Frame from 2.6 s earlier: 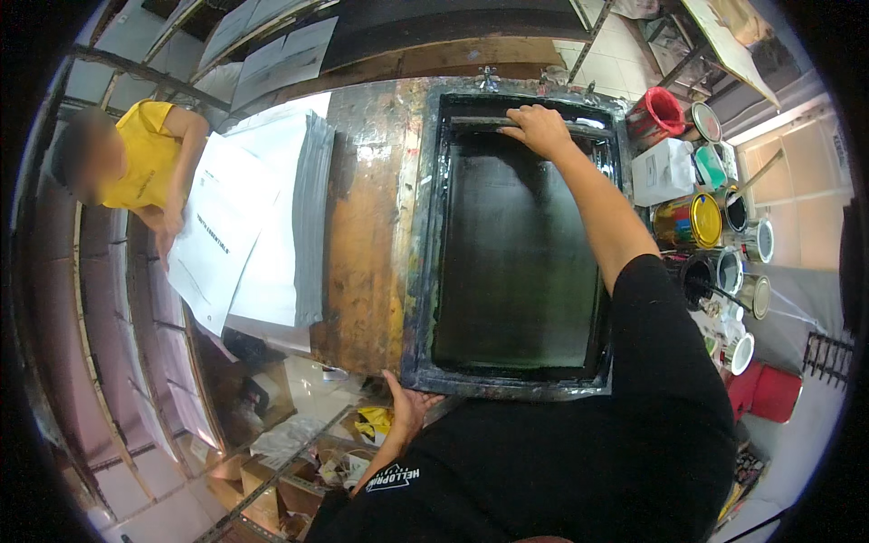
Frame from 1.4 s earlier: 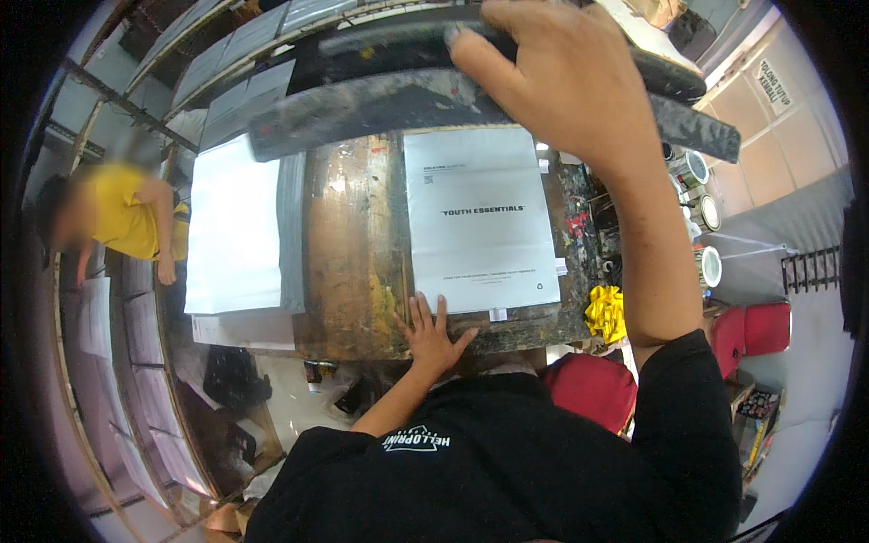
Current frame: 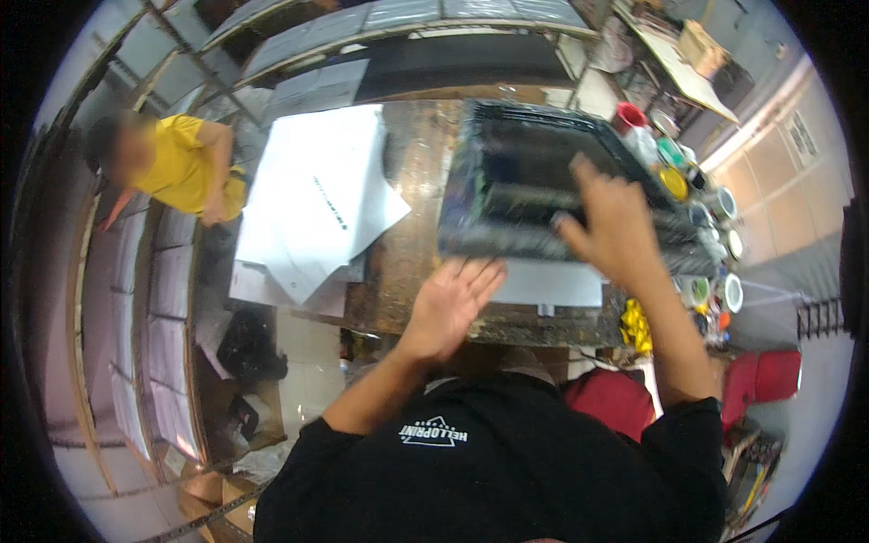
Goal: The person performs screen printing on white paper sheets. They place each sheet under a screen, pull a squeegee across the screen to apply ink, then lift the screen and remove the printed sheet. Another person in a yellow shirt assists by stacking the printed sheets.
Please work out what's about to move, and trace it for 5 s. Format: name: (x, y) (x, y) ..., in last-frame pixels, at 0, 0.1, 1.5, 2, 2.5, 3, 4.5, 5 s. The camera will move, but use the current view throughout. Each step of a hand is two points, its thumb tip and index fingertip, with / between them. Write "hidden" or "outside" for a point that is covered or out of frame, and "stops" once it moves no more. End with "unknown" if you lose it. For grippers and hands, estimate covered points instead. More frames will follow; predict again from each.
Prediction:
ink-stained screen printing frame: (550, 183) (551, 212) (547, 217) (581, 170) (572, 61) (544, 65) (722, 167) (576, 207)
long black squeegee: (570, 208) (565, 283) (559, 250) (604, 154) (585, 42) (583, 36) hidden (586, 238)
white paper sheet: (546, 282) (546, 282) (546, 282) (546, 282) (550, 207) (404, 217) (152, 398) (152, 398)
left hand: (425, 274)/(475, 247) (419, 298)/(470, 305) (428, 315)/(445, 323) (530, 290)/(501, 239) (540, 304)/(516, 265) (290, 248)/(283, 215) (540, 356)/(546, 299) (396, 264)/(463, 249)
right hand: (569, 220)/(581, 172) (545, 293)/(551, 271) (536, 259)/(548, 243) (586, 155)/(605, 144) (589, 29)/(617, 52) (595, 40)/(601, 28) (595, 72)/(621, 88) (555, 244)/(571, 199)

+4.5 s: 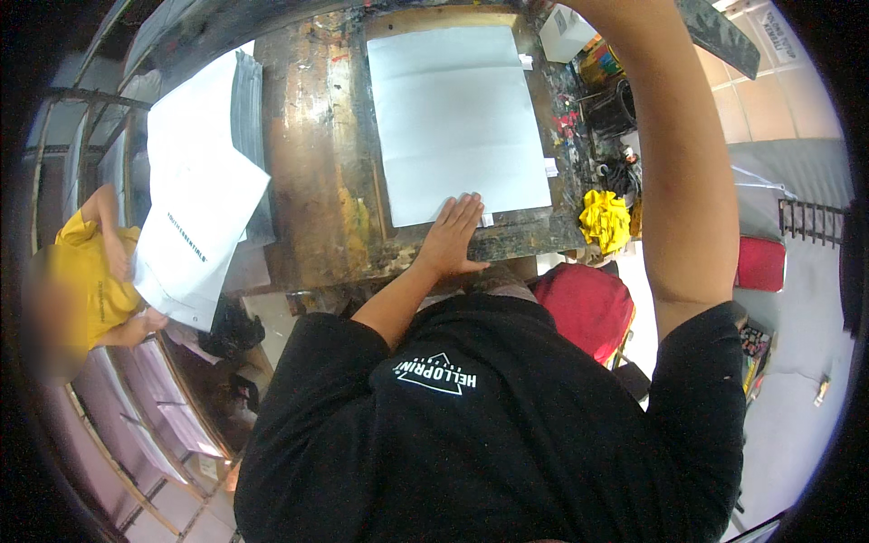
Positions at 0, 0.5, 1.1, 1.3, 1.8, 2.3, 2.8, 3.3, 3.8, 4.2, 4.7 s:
ink-stained screen printing frame: (713, 34) (466, 103) (452, 115) (450, 113) (451, 116) (456, 112) outside outside outside outside outside
long black squeegee: hidden (492, 142) (466, 165) (446, 71) (447, 54) (488, 156) outside hidden hidden hidden hidden
white paper sheet: (459, 125) (459, 125) (459, 125) (459, 125) (459, 125) (459, 125) (459, 125) (446, 75) (220, 187) (174, 351) (174, 351)
left hand: (488, 266)/(479, 201) (249, 263)/(343, 192) (353, 251)/(391, 262) (353, 258)/(392, 264) (347, 270)/(388, 264) (247, 281)/(352, 219) (459, 246)/(412, 207) (361, 160)/(335, 127) (151, 259)/(137, 243) (483, 283)/(482, 224) (499, 295)/(497, 232)
right hand: outside (447, 160)/(457, 93) (453, 187)/(444, 157) (425, 85)/(426, 66) (421, 64)/(429, 50) (462, 168)/(489, 136) outside unknown

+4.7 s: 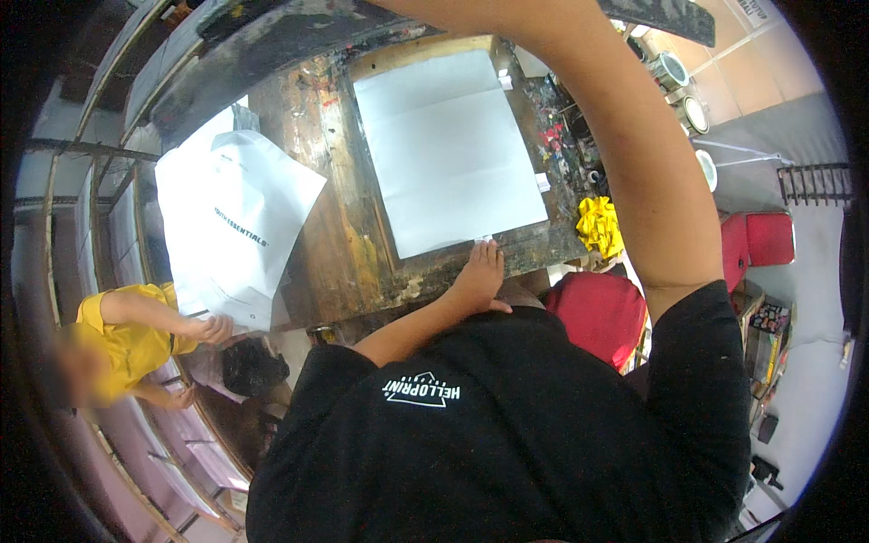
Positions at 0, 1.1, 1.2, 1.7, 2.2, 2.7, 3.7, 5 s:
ink-stained screen printing frame: (319, 30) (438, 147) (435, 145) (433, 146) (436, 142) (381, 109) outside (438, 146)
long black squeegee: hidden (471, 221) (454, 178) (409, 57) (484, 221) (424, 56) outside (462, 195)
white paper sheet: (448, 153) (448, 153) (448, 153) (448, 153) (448, 153) (448, 153) (366, 152) (185, 310)
left hand: (509, 311)/(499, 251) (356, 288)/(389, 299) (357, 292)/(390, 301) (354, 308)/(396, 302) (336, 309)/(378, 289) (454, 262)/(406, 227) (305, 242)/(285, 209) (362, 290)/(401, 297)
right hand: outside (459, 243)/(447, 216) (441, 202)/(431, 175) (383, 67)/(389, 56) (457, 230)/(467, 201) (391, 65)/(411, 25) outside (452, 219)/(439, 192)

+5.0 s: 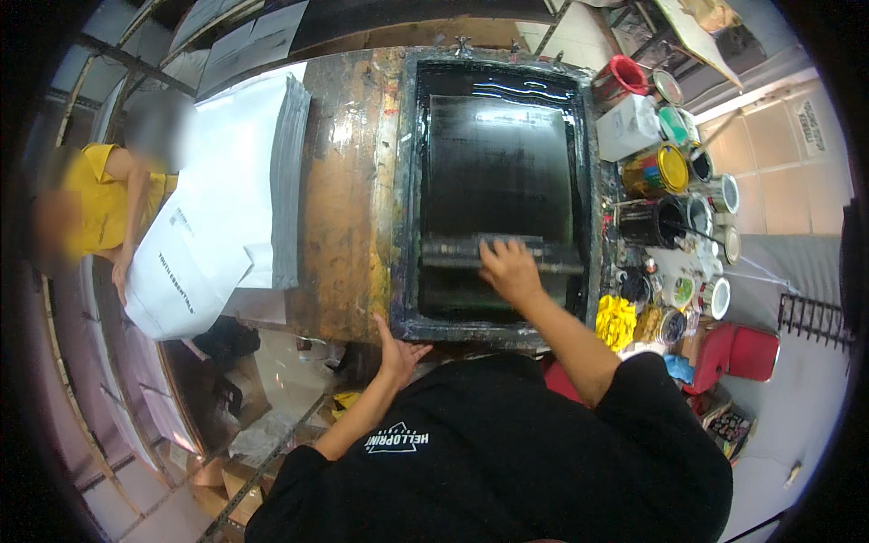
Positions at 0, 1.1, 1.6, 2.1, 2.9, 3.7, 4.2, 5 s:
ink-stained screen printing frame: (497, 197) (515, 246) (519, 135) outside (500, 214) (500, 200) (508, 209) (543, 49)
long black squeegee: (502, 255) (544, 296) (609, 78) outside (516, 310) (508, 97) (520, 302) (815, 153)
white paper sheet: (588, 256) (588, 256) (588, 256) (395, 219) (234, 229) (234, 229) (234, 229) hidden
white paper sheet: hidden hidden hidden (560, 226) hidden hidden hidden (512, 207)
left hand: (374, 311)/(403, 323) (302, 357)/(393, 304) (485, 329)/(445, 282) (271, 266)/(255, 230) (352, 330)/(411, 315) (366, 335)/(397, 334) (356, 333)/(395, 317) (491, 296)/(467, 255)
right hand: (483, 274)/(483, 244) (521, 308)/(552, 282) (607, 93)/(622, 45) outside (497, 323)/(507, 304) (477, 98)/(490, 91) (492, 300)/(509, 280) (634, 29)/(661, 38)

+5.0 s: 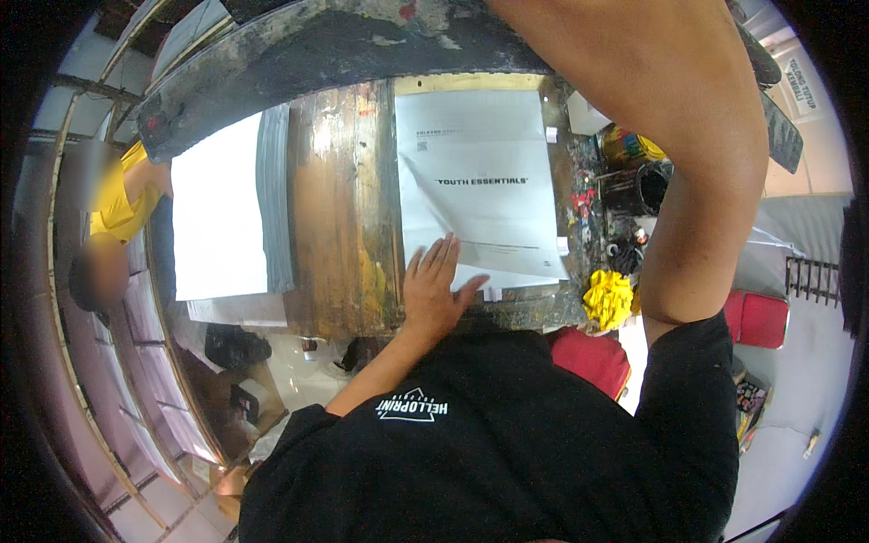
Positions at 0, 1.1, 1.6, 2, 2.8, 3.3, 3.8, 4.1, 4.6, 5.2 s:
ink-stained screen printing frame: (421, 38) (465, 204) (477, 179) (478, 185) (462, 201) (377, 9) (378, 57) (451, 149) (483, 184) (476, 183)
long black squeegee: (760, 65) (510, 270) (479, 165) (472, 89) (531, 172) outside outside (502, 119) (494, 290) (473, 82)
white paper sheet: (481, 190) (207, 220) (207, 220) (207, 220) hidden hidden hidden hidden hidden hidden
white paper sheet: hidden hidden hidden hidden (472, 243) (485, 183) (271, 216) (245, 221) stops
left hand: (475, 280)/(447, 243) (328, 328)/(389, 291) (364, 314)/(395, 318) (358, 325)/(387, 325) (439, 300)/(413, 245) (475, 277)/(441, 232) (179, 273)/(166, 247) (284, 263)/(293, 213) (366, 302)/(398, 309) (355, 330)/(385, 330)
right hand: outside (496, 294)/(498, 260) (460, 180)/(456, 155) (445, 97)/(457, 86) (490, 176)/(524, 133) outside outside (517, 144)/(541, 53) (470, 301)/(471, 276) (441, 90)/(455, 80)

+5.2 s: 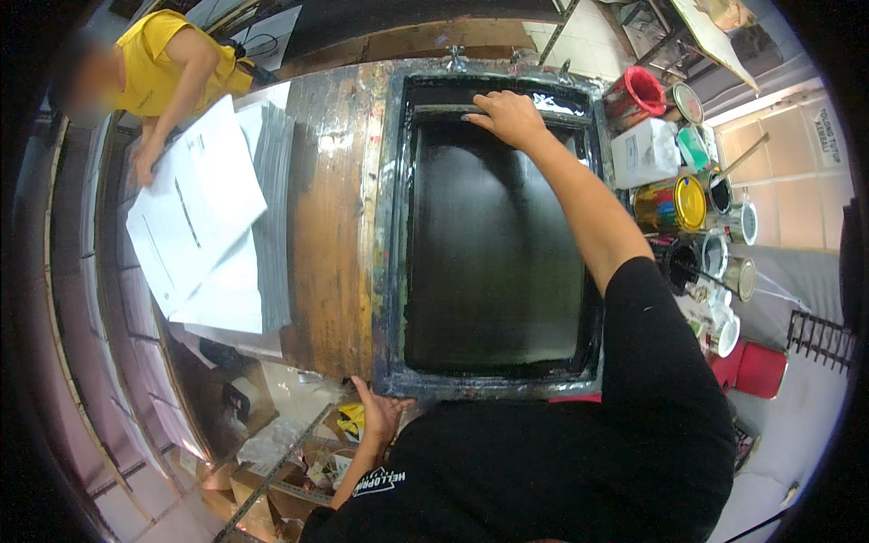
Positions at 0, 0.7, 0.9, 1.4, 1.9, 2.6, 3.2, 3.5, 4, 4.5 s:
ink-stained screen printing frame: (494, 233) (515, 386) (503, 423) (512, 117) (426, 209) (496, 231) (493, 237) (494, 284) (466, 388) (446, 222)
long black squeegee: (502, 114) (577, 378) (591, 403) hidden (647, 173) (500, 282) (501, 166) (508, 372) (591, 372) outside
white paper sheet: (443, 329) (443, 329) (443, 329) (494, 252) (248, 254) (252, 261) stops
white paper sheet: hidden hidden hidden (456, 367) (456, 367) (456, 367) (456, 367) (456, 367) (456, 367) (506, 287)
left hand: (351, 375)/(382, 369) (370, 409)/(398, 330) (467, 365)/(431, 319) (373, 320)/(354, 286) (189, 251)/(169, 228) (365, 353)/(396, 359) (355, 379)/(393, 367) (330, 392)/(400, 375) (474, 363)/(435, 317) (479, 366)/(441, 323)
right hand: (466, 120)/(482, 110) (515, 381)/(564, 339) (522, 424)/(618, 364) (744, 119)/(749, 56) (645, 243)/(703, 81) (475, 297)/(476, 268) (472, 176)/(487, 161) (489, 370)/(512, 350) (525, 393)/(621, 315) (737, 97)/(766, 125)

